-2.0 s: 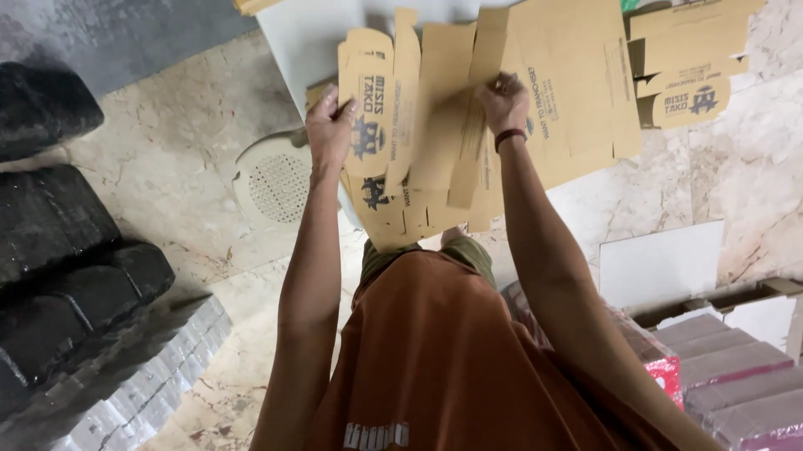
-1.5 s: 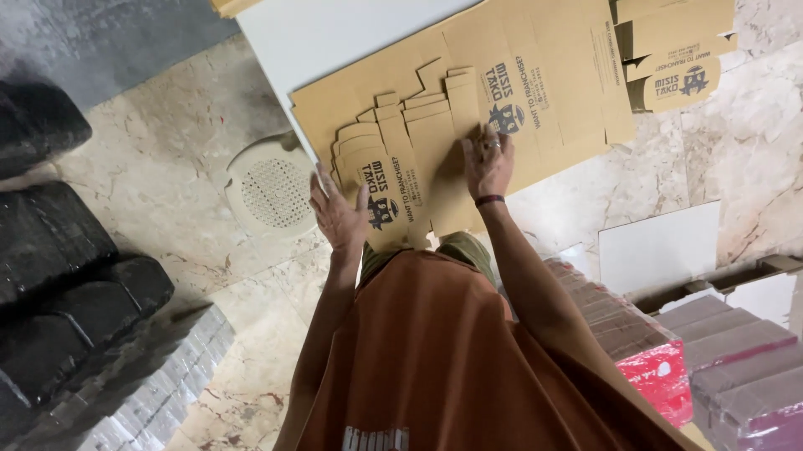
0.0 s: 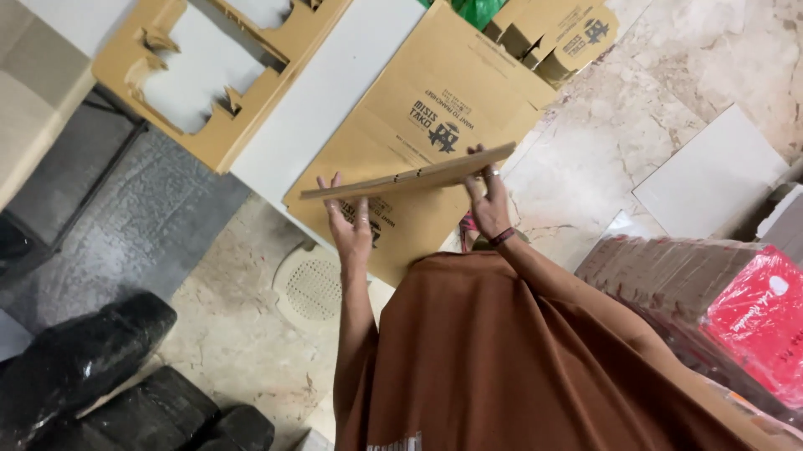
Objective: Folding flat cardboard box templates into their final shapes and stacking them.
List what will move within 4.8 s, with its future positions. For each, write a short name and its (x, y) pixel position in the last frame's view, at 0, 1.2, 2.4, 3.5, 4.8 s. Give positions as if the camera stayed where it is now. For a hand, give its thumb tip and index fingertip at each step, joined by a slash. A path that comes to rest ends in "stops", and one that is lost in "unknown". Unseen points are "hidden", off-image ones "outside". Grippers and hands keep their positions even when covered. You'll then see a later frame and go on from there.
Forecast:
bunch of cut-out cardboard box templates: (412, 177) (597, 41) (561, 10) stops
stack of large printed cardboard sheets: (420, 140) (420, 140) (427, 122) (404, 148) (410, 140)
left hand: (359, 195)/(316, 175) (561, 61)/(548, 55) (424, 255)/(399, 272) (309, 197)/(298, 180) (372, 272)/(365, 274)
right hand: (464, 176)/(477, 146) (646, 4)/outside (510, 75)/(506, 56) (517, 79)/(522, 76) (532, 86)/(536, 81)

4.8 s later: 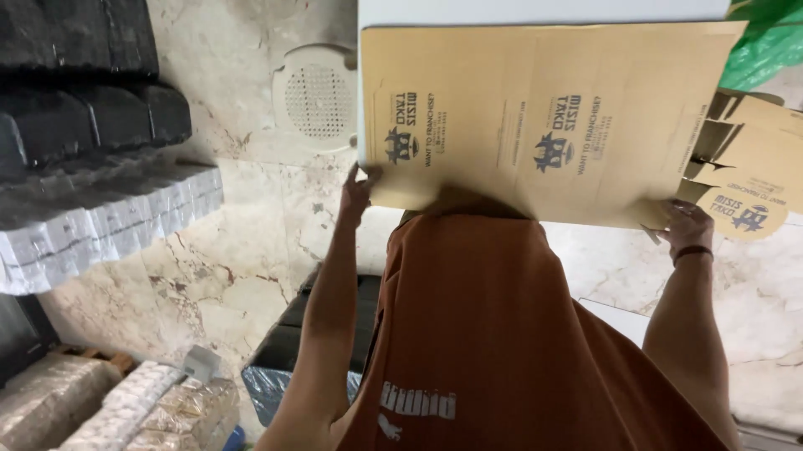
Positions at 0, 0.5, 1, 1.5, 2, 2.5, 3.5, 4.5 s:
stack of large printed cardboard sheets: (533, 125) (509, 122) (495, 114) (492, 127) (483, 186) (511, 209) (581, 186) (518, 122)
left hand: (374, 171)/(368, 159) (374, 177)/(360, 170) (371, 179)/(367, 169) (369, 203)/(368, 196) (401, 284)/(410, 276) (528, 332)/(522, 311) (472, 209)/(481, 200) (528, 233)/(520, 228)
right hand: (659, 200)/(667, 199) (645, 199)/(652, 198) (639, 198)/(649, 194) (546, 223)/(524, 221) (518, 226)/(522, 227) (596, 316)/(556, 298) (753, 216)/(748, 193) (624, 211)/(631, 217)

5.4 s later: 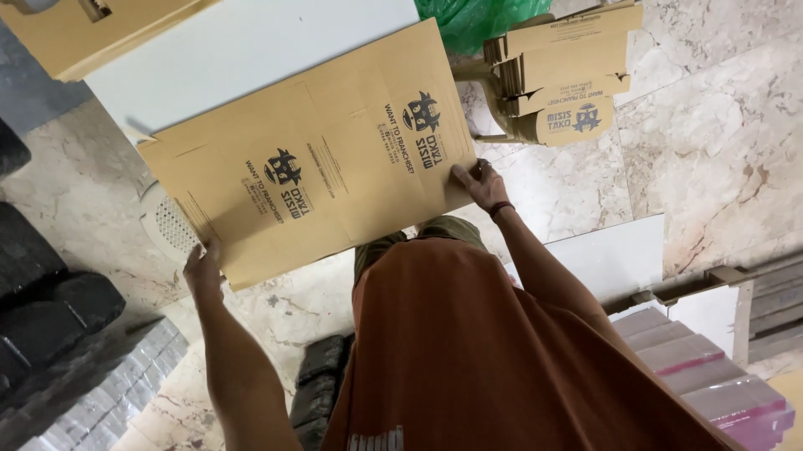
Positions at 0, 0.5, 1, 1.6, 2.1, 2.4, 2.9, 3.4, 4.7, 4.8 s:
left hand: (214, 234)/(192, 243) (244, 252)/(198, 240) (443, 156)/(425, 106) (396, 108)/(369, 54) (418, 155)/(433, 116) (419, 160)/(419, 128) (397, 82)/(348, 47) (392, 87)/(346, 46) (421, 155)/(376, 106) (392, 159)/(378, 106)
right hand: (449, 169)/(469, 167) (462, 157)/(474, 165) (440, 162)/(467, 167) (454, 157)/(472, 161) (437, 95)/(453, 115) (404, 96)/(416, 104) (400, 37)/(402, 51) (395, 55)/(410, 66) (442, 156)/(459, 160) (440, 156)/(456, 163)

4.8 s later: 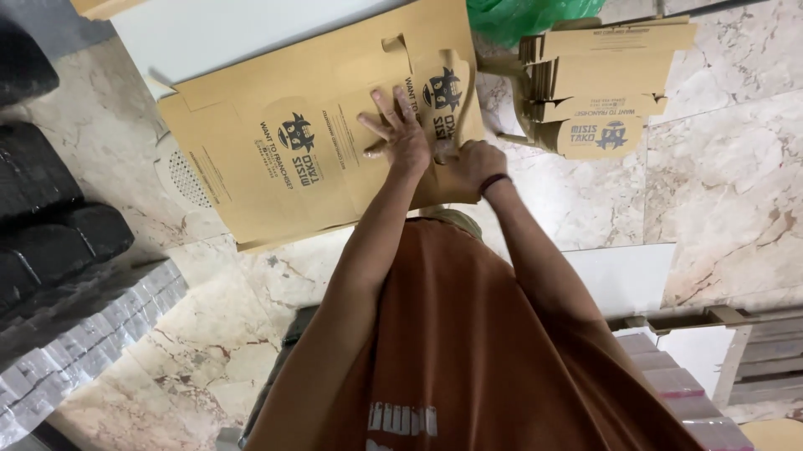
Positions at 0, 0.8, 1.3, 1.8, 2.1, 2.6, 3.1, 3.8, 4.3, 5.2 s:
stack of large printed cardboard sheets: (329, 125) (344, 131) (337, 143) (355, 132) (351, 148) (346, 133) (345, 138) (354, 144) (360, 135) (355, 137)
left hand: (402, 142)/(396, 86) (262, 162)/(213, 162) (227, 237)/(239, 235) (263, 253)/(247, 234) (343, 181)/(391, 153) (345, 172)/(401, 155) (346, 165)/(401, 155) (363, 179)/(404, 165) (382, 183)/(419, 140) (410, 158)/(418, 116)
right hand: (451, 148)/(467, 157) (464, 151)/(477, 162) (472, 160)/(488, 169) (385, 207)/(387, 201) (350, 211)/(344, 205) (343, 208)/(338, 198) (340, 209)/(334, 210) (369, 210)/(368, 217) (396, 195)/(386, 205) (423, 184)/(414, 182)

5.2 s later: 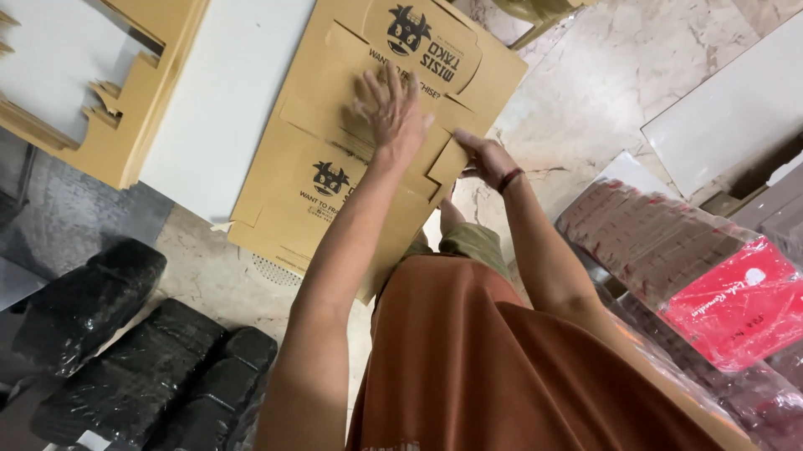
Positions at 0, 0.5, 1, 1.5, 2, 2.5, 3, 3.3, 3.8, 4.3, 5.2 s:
stack of large printed cardboard sheets: (370, 140) (371, 137) (371, 127) (367, 116) (371, 124) (370, 136) (373, 159) (348, 200) (337, 210) (338, 202) (336, 197)
left hand: (431, 122)/(412, 79) (445, 126)/(411, 59) (446, 115)/(418, 53) (444, 113)/(419, 49) (402, 110)/(416, 55) (281, 250)/(257, 268) (368, 279)/(366, 276) (335, 312)/(336, 299) (367, 272)/(361, 223) (374, 270)/(366, 221) (368, 260)/(357, 203)
right hand: (459, 135)/(450, 143) (444, 138)/(457, 159) (448, 121)/(446, 126) (446, 113)/(448, 128) (446, 119)/(444, 127) (465, 127)/(467, 145) (390, 245)/(404, 238) (368, 282)/(375, 280) (383, 285)/(395, 288) (393, 272)/(395, 271) (373, 265)/(375, 279)

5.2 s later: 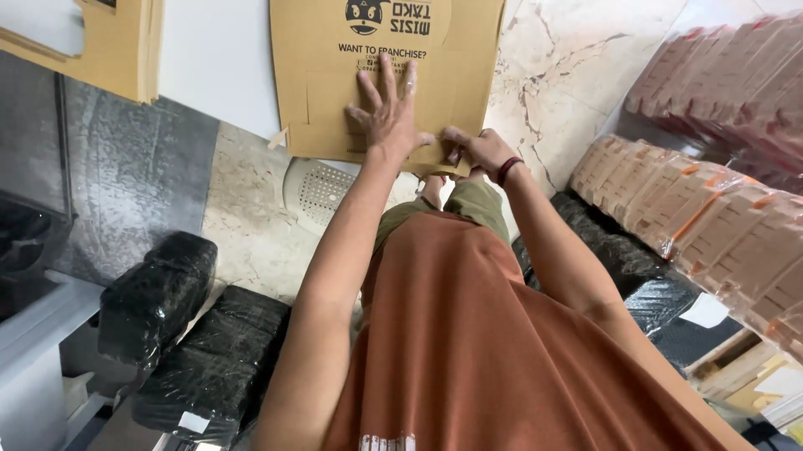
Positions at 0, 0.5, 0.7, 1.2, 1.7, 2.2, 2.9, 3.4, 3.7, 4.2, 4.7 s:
stack of large printed cardboard sheets: (383, 56) (386, 34) (389, 30) (387, 8) outside outside outside outside outside outside outside
left hand: (433, 139)/(409, 61) (393, 126)/(421, 63) (420, 119)/(413, 59) (412, 95)/(417, 33) (434, 77)/(419, 3) (453, 77)/(418, 0) (462, 82)/(415, 0) (429, 76)/outside (421, 74)/(423, 0) (408, 82)/(419, 25) (421, 86)/(428, 16)
right hand: (444, 133)/(448, 155) (440, 122)/(441, 135) (463, 98)/(460, 117) (467, 71)/(444, 86) (459, 67)/(442, 90) (464, 62)/(450, 83) (459, 66)/(459, 76) (442, 64)/(465, 84) (447, 37)/(453, 57) outside outside

